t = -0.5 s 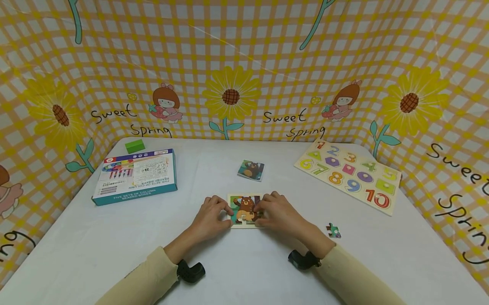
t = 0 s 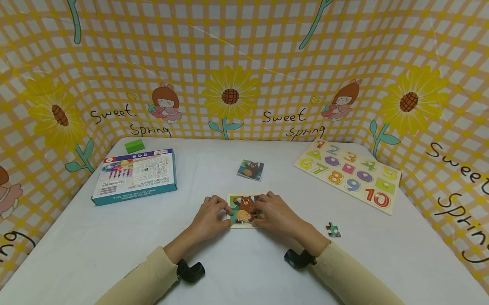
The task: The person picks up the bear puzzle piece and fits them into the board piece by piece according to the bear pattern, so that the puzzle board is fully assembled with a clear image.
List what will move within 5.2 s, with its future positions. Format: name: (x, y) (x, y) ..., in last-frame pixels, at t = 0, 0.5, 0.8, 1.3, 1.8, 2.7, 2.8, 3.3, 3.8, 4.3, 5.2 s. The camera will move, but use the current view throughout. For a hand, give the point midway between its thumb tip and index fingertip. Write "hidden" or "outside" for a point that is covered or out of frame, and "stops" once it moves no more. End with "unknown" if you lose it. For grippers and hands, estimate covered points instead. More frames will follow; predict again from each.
left hand: (245, 218) (245, 218) (246, 218) (254, 217) stops
right hand: (265, 218) (265, 217) (264, 218) (264, 218) (264, 218) (264, 218) (265, 218) (286, 216) (318, 220) (337, 228) (348, 232)

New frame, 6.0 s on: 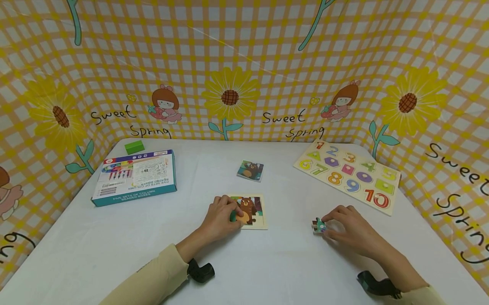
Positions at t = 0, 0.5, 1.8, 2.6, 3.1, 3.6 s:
green and teal corner puzzle piece: (319, 225) (290, 221) (259, 219) stops
left hand: (254, 219) (255, 219) (255, 219) (263, 218) stops
right hand: (334, 227) (306, 222) (275, 219) stops

